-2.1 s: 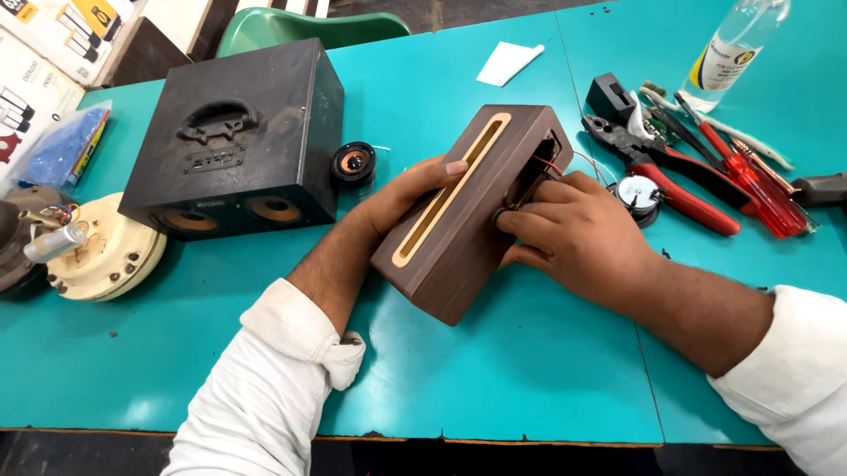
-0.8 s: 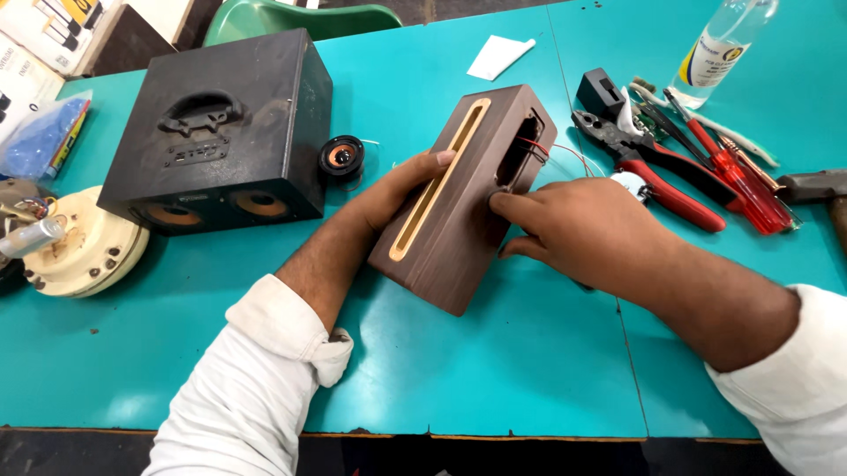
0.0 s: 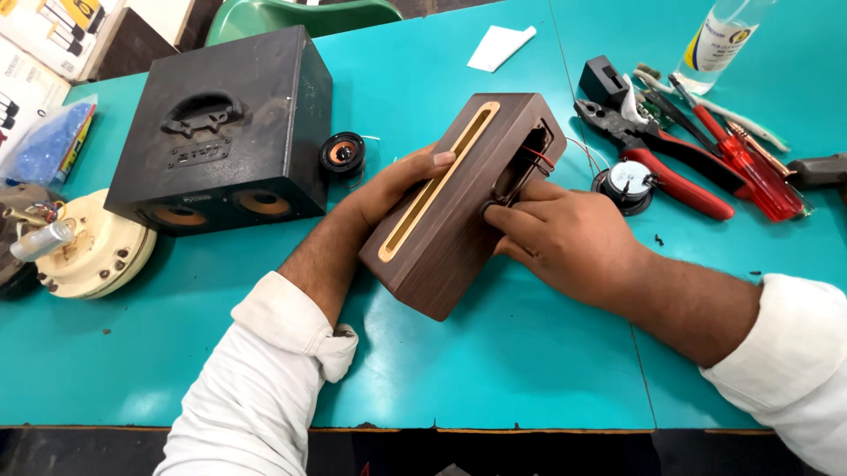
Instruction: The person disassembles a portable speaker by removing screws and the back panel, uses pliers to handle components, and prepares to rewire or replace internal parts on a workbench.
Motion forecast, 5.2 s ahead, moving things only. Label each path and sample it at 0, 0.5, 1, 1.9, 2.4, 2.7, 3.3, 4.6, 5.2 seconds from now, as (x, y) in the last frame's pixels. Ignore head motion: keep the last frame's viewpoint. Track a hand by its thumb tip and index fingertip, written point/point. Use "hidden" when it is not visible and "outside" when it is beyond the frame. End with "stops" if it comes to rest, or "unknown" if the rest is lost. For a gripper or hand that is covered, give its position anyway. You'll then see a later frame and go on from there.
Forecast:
brown wooden speaker box: (461, 204) (465, 197) (463, 203) (458, 194) (455, 195) (455, 192) (438, 167) (451, 166) (448, 179)
short black plastic tube: (490, 209) (494, 201) (491, 212) (513, 192) (574, 139) (552, 144) (513, 185) hidden (548, 190)
left hand: (445, 153)/(471, 151) (445, 148)/(473, 159) (445, 157)/(474, 140) (432, 150)/(465, 134) (425, 150)/(461, 133) (426, 147)/(460, 133) (408, 121)/(450, 109) (417, 132)/(427, 86) (419, 152)/(390, 91)
right hand: (501, 253)/(491, 215) (507, 245)/(494, 204) (501, 253)/(490, 215) (527, 215)/(540, 201) (612, 107)/(591, 154) (635, 136)/(572, 147) (523, 210)/(539, 182) (522, 180)/(531, 165) (529, 155)/(526, 125)

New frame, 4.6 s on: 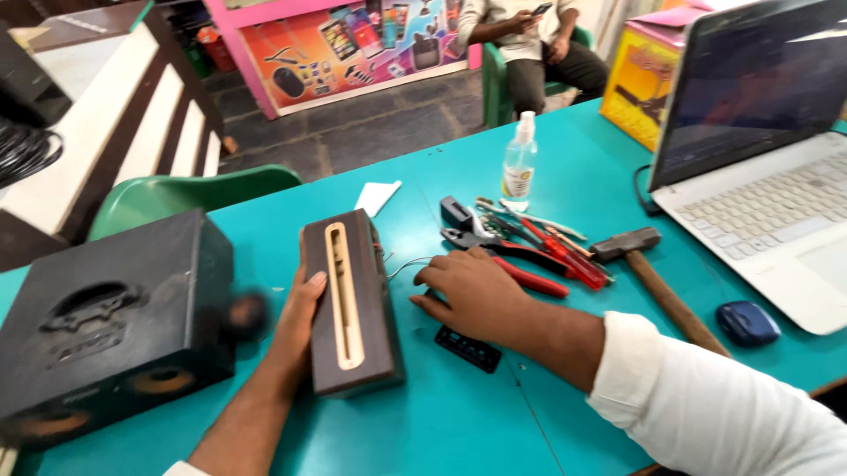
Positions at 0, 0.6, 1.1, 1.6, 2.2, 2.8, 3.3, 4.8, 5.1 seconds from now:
brown wooden speaker box: (352, 301) (351, 313) (362, 333) (361, 326) (352, 349) (373, 342) (371, 349) (333, 340) (338, 336)
left hand: (318, 278)/(322, 236) (322, 293)/(289, 244) (317, 289)/(307, 249) (291, 287)/(282, 270) (297, 279)/(288, 263) (358, 313)/(377, 292) (412, 408)/(408, 304) (402, 353)/(338, 298) (404, 349)/(345, 290)
right hand: (415, 303)/(420, 288) (415, 283)/(408, 259) (407, 298)/(395, 268) (409, 301)/(399, 269) (392, 416)/(365, 330) (492, 215)/(510, 218) (528, 222)/(533, 216) (508, 224)/(511, 219) (542, 188)/(559, 185)

